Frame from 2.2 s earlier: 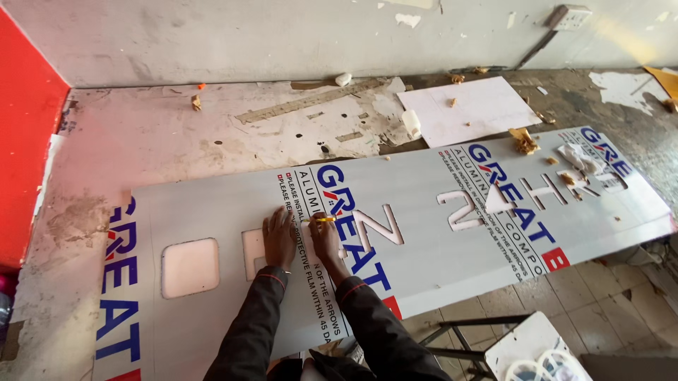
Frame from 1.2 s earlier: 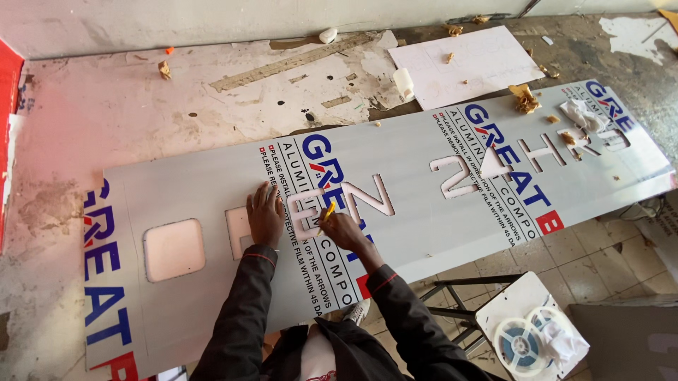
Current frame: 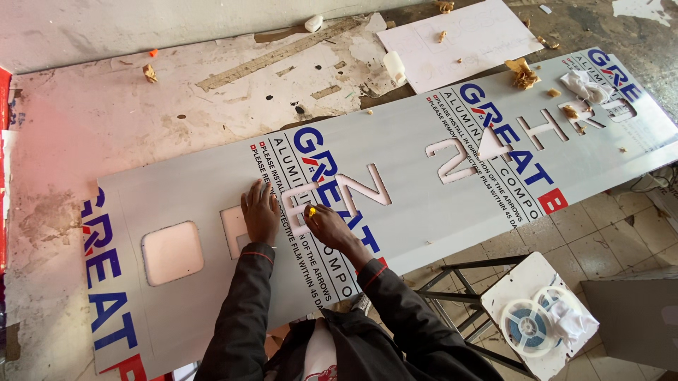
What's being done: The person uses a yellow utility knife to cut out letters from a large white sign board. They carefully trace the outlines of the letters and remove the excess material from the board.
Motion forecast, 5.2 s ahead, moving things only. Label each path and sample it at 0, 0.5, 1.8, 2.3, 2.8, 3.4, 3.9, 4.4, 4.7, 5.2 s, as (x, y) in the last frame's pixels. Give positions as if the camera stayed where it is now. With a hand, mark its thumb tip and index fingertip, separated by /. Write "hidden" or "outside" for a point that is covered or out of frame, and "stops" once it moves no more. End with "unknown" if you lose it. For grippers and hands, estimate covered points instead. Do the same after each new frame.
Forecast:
yellow utility knife: (311, 211) (304, 214) (299, 182) (315, 179) (305, 185) (294, 187) (291, 168) (292, 161) (298, 165) (306, 158)
right hand: (302, 220)/(306, 222) (295, 222)/(299, 224) (290, 197)/(297, 199) (304, 194)/(309, 197) (298, 194)/(304, 200) (286, 196)/(293, 201) (284, 183)/(289, 185) (284, 175)/(289, 178) (290, 178)/(293, 179) (301, 168)/(305, 168)

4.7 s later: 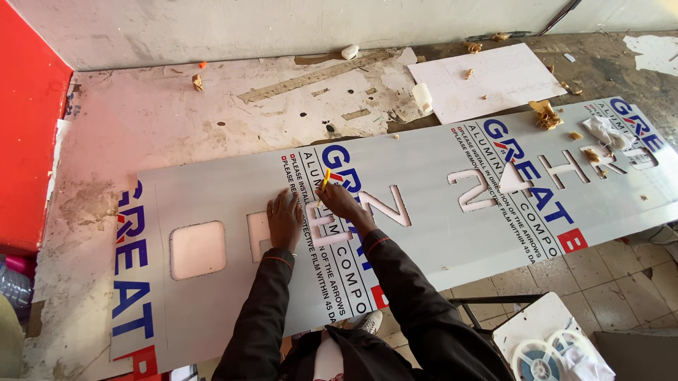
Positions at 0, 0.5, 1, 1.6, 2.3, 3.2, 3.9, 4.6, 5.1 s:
yellow utility knife: (324, 181) (332, 176) (347, 179) (297, 203) (382, 198) (388, 232) (379, 196) (396, 201) (426, 218)
right hand: (316, 193)/(318, 194) (327, 185)/(330, 185) (338, 191)/(339, 192) (297, 207)/(295, 201) (368, 196)/(370, 196) (373, 232)/(375, 234) (369, 204)/(373, 204) (381, 206)/(383, 207) (413, 225)/(415, 229)

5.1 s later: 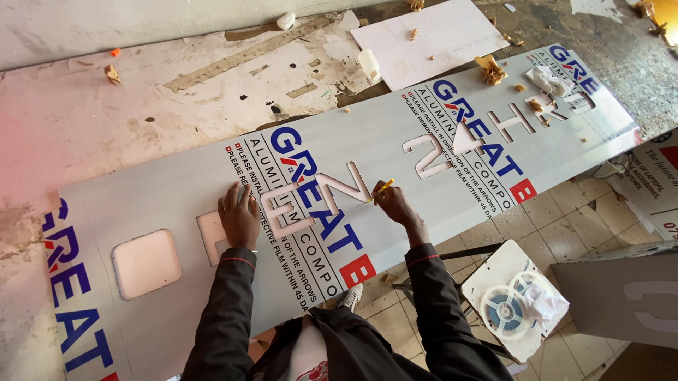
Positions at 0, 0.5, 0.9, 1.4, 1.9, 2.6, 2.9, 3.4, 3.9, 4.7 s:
yellow utility knife: (383, 187) (376, 169) (362, 151) (374, 180) (380, 188) (372, 163) (375, 179) (354, 184) (345, 179) (345, 178)
right hand: (372, 196)/(375, 200) (367, 177)/(370, 179) (353, 156)/(354, 157) (362, 181)/(361, 185) (365, 186)/(365, 191) (360, 160)/(359, 164) (362, 177)/(360, 180) (337, 184)/(337, 183) (333, 177)/(334, 178) (330, 176)/(331, 179)

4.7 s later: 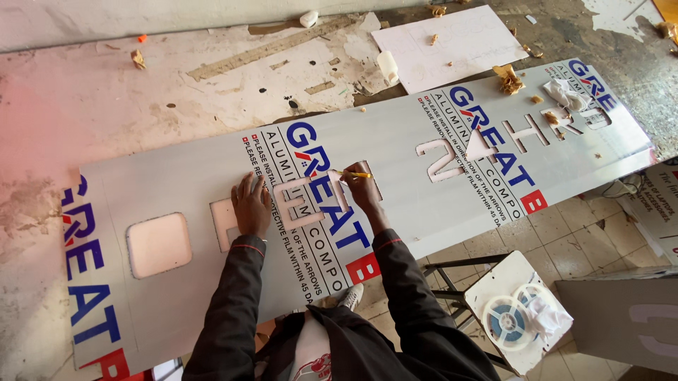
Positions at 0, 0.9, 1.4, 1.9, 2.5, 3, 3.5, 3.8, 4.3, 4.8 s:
yellow utility knife: (358, 175) (379, 210) (451, 206) (472, 188) (447, 135) (448, 135) (435, 128) (446, 123) (473, 126) (481, 144)
left hand: (266, 189)/(264, 175) (268, 188)/(268, 175) (312, 209)/(312, 202) (445, 195)/(431, 175) (432, 198)/(415, 163) stops
right hand: (344, 171)/(344, 174) (360, 207)/(357, 206) (438, 198)/(435, 196) (463, 182)/(460, 183) (436, 139)/(435, 141) (438, 142)/(436, 143) (426, 139)/(424, 139) (438, 131)/(434, 131) (465, 128)/(461, 130) (471, 143)/(467, 150)

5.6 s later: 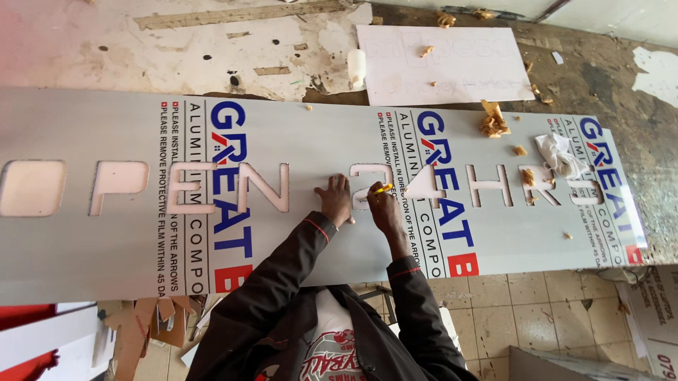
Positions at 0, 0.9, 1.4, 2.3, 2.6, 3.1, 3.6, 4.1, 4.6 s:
yellow utility knife: (382, 189) (389, 189) (387, 186) (409, 177) (416, 177) (401, 166) (377, 168) (376, 169) (369, 168)
right hand: (367, 192)/(368, 194) (375, 189)/(374, 189) (373, 187)/(372, 187) (396, 175)/(395, 175) (400, 176)/(399, 177) (385, 167)/(384, 169) (362, 170)/(363, 171) (361, 171)/(363, 171) (353, 173)/(355, 175)

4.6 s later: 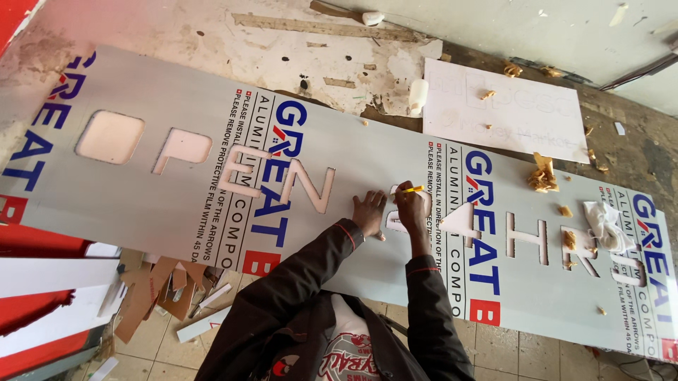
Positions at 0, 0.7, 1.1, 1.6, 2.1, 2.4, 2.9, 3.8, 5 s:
yellow utility knife: (411, 189) (420, 182) (431, 192) (421, 220) (409, 229) (434, 224) (446, 233) (417, 222) (443, 197)
right hand: (394, 191)/(395, 193) (407, 179)/(404, 180) (413, 187)/(410, 186) (405, 216)/(404, 215) (393, 223)/(393, 224) (419, 228)/(419, 234) (428, 232)/(427, 233) (407, 220)/(408, 220) (432, 196)/(433, 194)

